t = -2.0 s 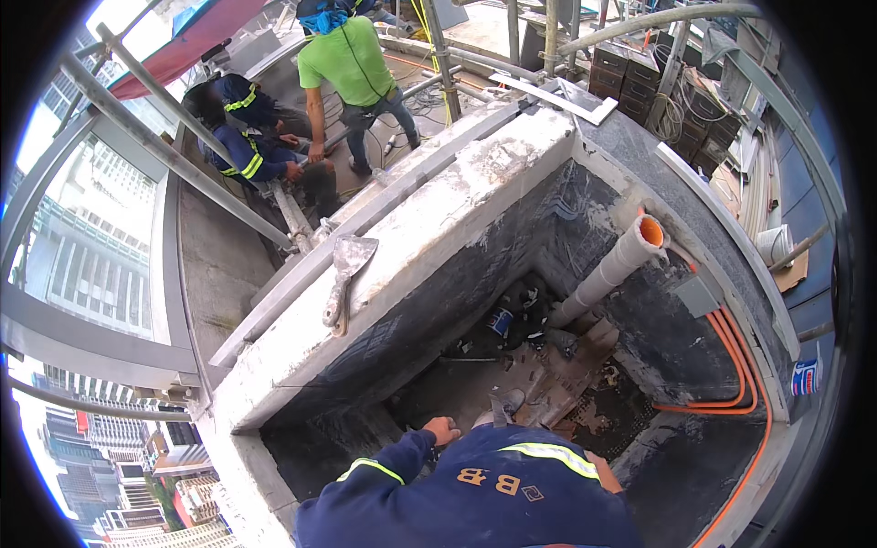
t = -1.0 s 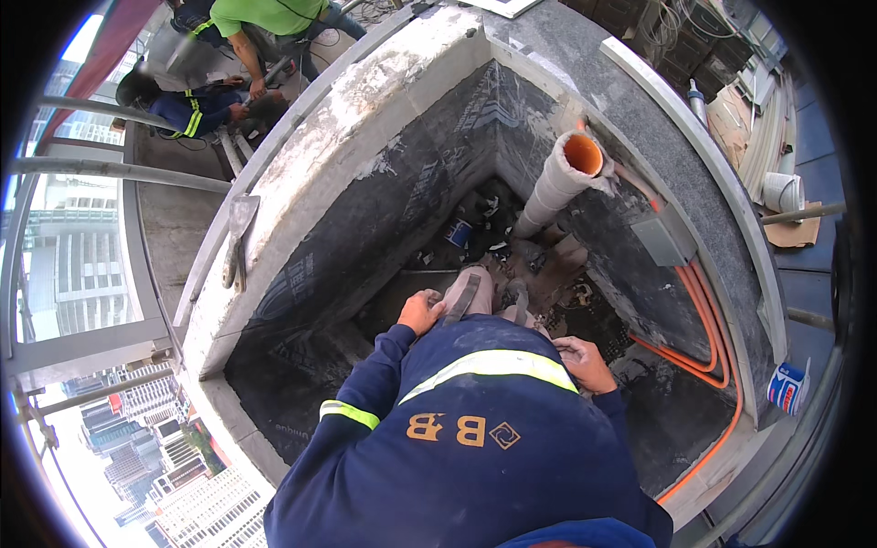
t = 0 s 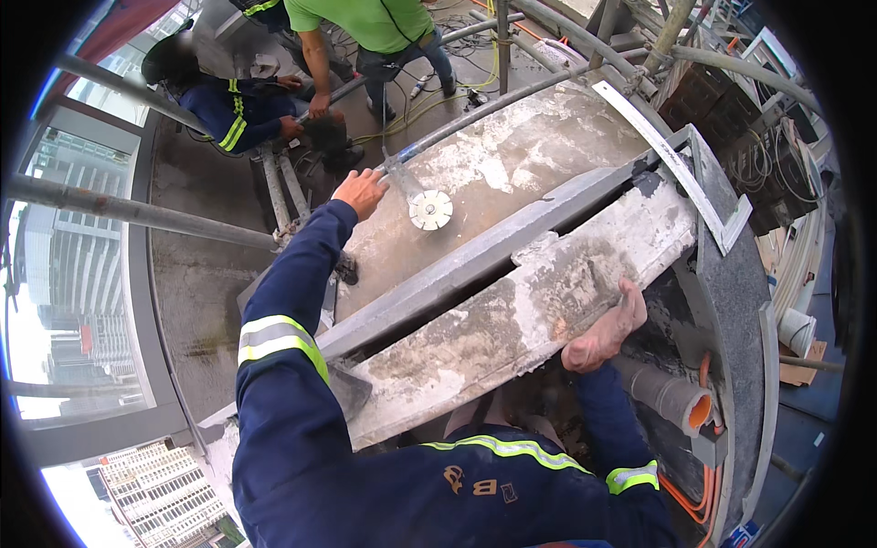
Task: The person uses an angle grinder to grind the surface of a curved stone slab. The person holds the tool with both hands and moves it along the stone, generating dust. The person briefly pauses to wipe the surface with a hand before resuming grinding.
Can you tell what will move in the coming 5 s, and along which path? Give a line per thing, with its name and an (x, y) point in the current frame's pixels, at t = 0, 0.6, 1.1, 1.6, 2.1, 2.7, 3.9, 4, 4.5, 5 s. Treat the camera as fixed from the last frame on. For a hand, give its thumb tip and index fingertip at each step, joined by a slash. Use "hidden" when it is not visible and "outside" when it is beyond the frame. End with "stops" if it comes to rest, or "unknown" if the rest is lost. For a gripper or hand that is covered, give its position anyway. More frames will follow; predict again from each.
grey corded angle grinder: (412, 189) (413, 202) (414, 201) (417, 204) (422, 199) (424, 189) (319, 66) (290, 37) (92, 73) outside
left hand: (371, 204)/(382, 188) (413, 204)/(423, 199) (406, 211)/(426, 201) (418, 196)/(421, 196) (422, 190)/(426, 190) (424, 178)/(428, 178) (310, 91)/(305, 52) (283, 65)/(273, 27) (142, 71)/(117, 72) (247, 38)/outside
right hand: (570, 344)/(628, 285) (564, 349)/(609, 296) (565, 338)/(600, 291) (569, 338)/(601, 293) (560, 331)/(591, 287) (558, 326)/(588, 284) (553, 297)/(577, 266) (559, 304)/(591, 270) (636, 411)/(685, 376) (649, 527)/(701, 450)

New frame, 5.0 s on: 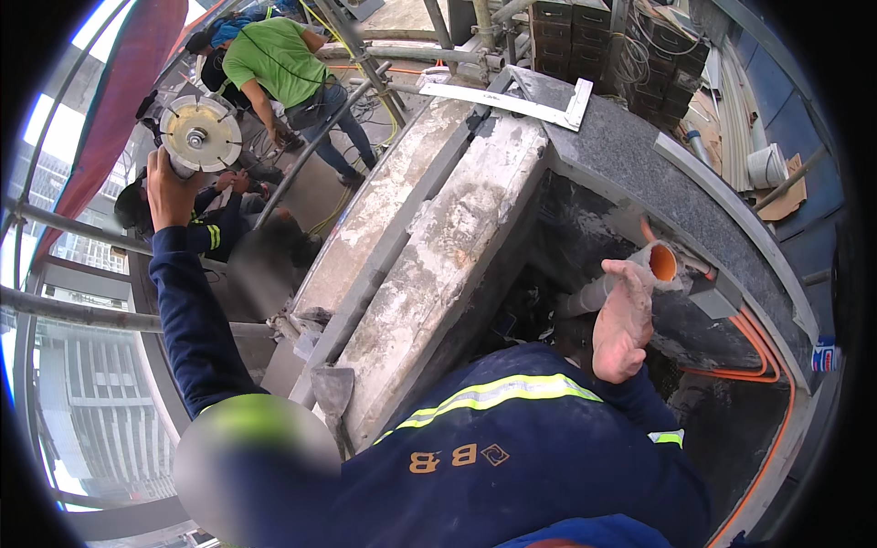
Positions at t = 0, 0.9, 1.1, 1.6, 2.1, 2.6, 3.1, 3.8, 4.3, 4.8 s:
grey corded angle grinder: (182, 144) (202, 123) (175, 89) (341, 10) (718, 268) (761, 321) (806, 343) (754, 293) (749, 280) (752, 259)
left hand: (193, 167)/(172, 146) (157, 130)/(161, 82) (120, 109)/(121, 54) (385, 125)/outside (734, 307)/(706, 267) (660, 318)/(643, 295) (445, 261)/(449, 254) (627, 368)/(601, 351) unknown
right hand: (639, 366)/(628, 263) (742, 283)/(721, 236) (706, 268)/(689, 223) (680, 326)/(683, 274) (672, 376)/(708, 305) (745, 420)/(737, 362) (771, 432)/(779, 364) (770, 371)/(742, 345) (775, 349)/(742, 330) (770, 340)/(741, 304)

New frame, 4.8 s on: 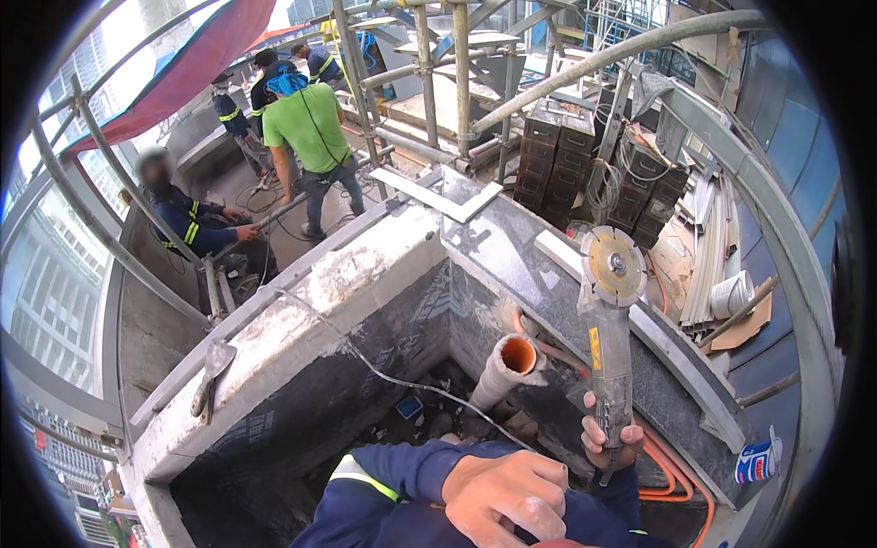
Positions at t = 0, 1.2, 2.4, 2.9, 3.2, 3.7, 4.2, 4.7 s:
grey corded angle grinder: (610, 342) (588, 314) (468, 335) (450, 343) (440, 338) (417, 240) (400, 252) (410, 256)
left hand: outside (417, 407)/(401, 341) (416, 318)/(470, 316) (405, 319)/(441, 309) (397, 319)/(433, 308) (440, 253)/(444, 253) (415, 257)/(423, 262) (423, 262)/(431, 266)
right hand: (628, 430)/(595, 391) (603, 405)/(564, 367) (513, 398)/(499, 361) (481, 405)/(483, 367) (469, 394)/(467, 372) (432, 301)/(441, 274) (417, 301)/(429, 281) (425, 303)/(434, 284)

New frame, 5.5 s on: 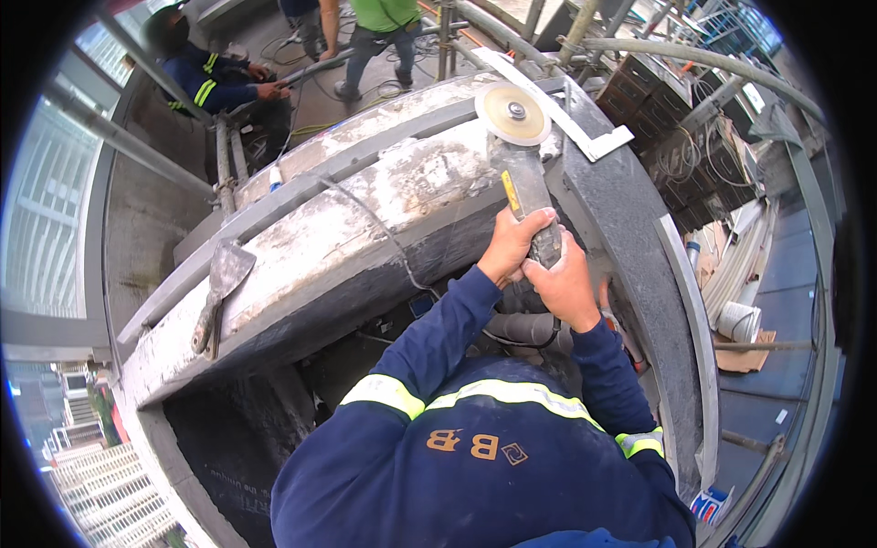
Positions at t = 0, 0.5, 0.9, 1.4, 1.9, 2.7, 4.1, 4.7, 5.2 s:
grey corded angle grinder: (526, 185) (617, 277) (639, 302) (627, 276) (573, 278) (555, 271) (559, 257) stops
left hand: (544, 212)/(544, 211) (615, 269)/(624, 281) (635, 281)/(644, 300) (539, 218)/(496, 167) (534, 252)/(570, 256) (526, 227)/(561, 261) (532, 214)/(562, 243) stops
right hand: (524, 264)/(538, 235) (600, 362)/(597, 335) (630, 381)/(620, 354) (626, 360)/(611, 333) (581, 356)/(578, 333) (563, 338)/(561, 308) (571, 320)/(568, 300) stops

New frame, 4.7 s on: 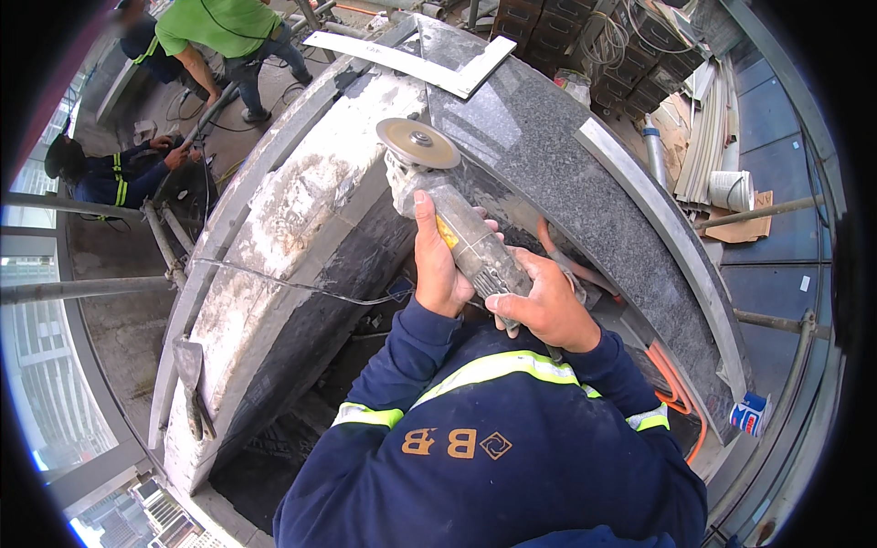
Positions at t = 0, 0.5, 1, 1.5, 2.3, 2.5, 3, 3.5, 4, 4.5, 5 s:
grey corded angle grinder: (462, 230) (461, 229) (457, 235) (457, 230) (458, 227) (458, 227) (453, 234) (450, 246) (460, 254) (455, 257) (452, 263)
left hand: (408, 195)/(470, 206) (405, 196)/(470, 207) (398, 202)/(463, 210) (403, 195)/(466, 205) (405, 192)/(467, 204) (405, 193)/(467, 205) (397, 201)/(462, 210) (416, 220)/(458, 225) (441, 223)/(465, 227) (439, 228)/(462, 234) (434, 236)/(459, 238)
right hand: (489, 302)/(487, 276) (488, 303)/(485, 273) (486, 308)/(481, 275) (484, 300)/(482, 271) (484, 296)/(482, 268) (484, 296)/(481, 268) (481, 305)/(477, 271) (482, 321)/(477, 287) (493, 322)/(487, 296) (494, 327)/(483, 294) (491, 338)/(482, 300)

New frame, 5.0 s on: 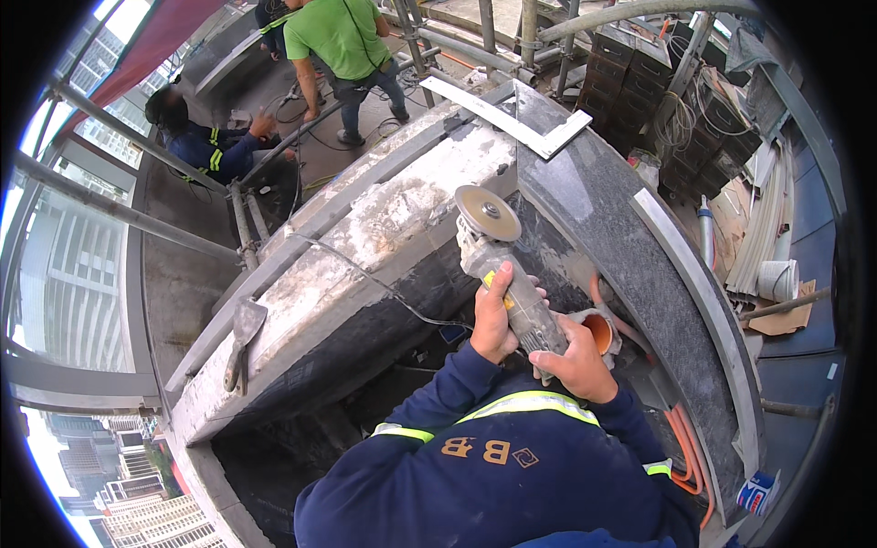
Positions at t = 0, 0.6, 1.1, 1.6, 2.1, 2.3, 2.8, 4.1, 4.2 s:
grey corded angle grinder: (514, 290) (518, 289) (518, 275) (519, 266) (521, 263) stops
left hand: (504, 265)/(522, 274) (500, 257)/(527, 274) (501, 242)/(528, 260) (502, 232)/(528, 251) (503, 230)/(530, 249) (502, 229)/(532, 250) (501, 227)/(533, 248) (508, 225)/(535, 245) (508, 224)/(535, 243)
right hand: (533, 357)/(532, 327) (530, 354)/(531, 321) (530, 334)/(531, 310) (529, 321)/(531, 305) (531, 318)/(534, 303) (532, 318)/(535, 303) (532, 316)/(535, 299) stops

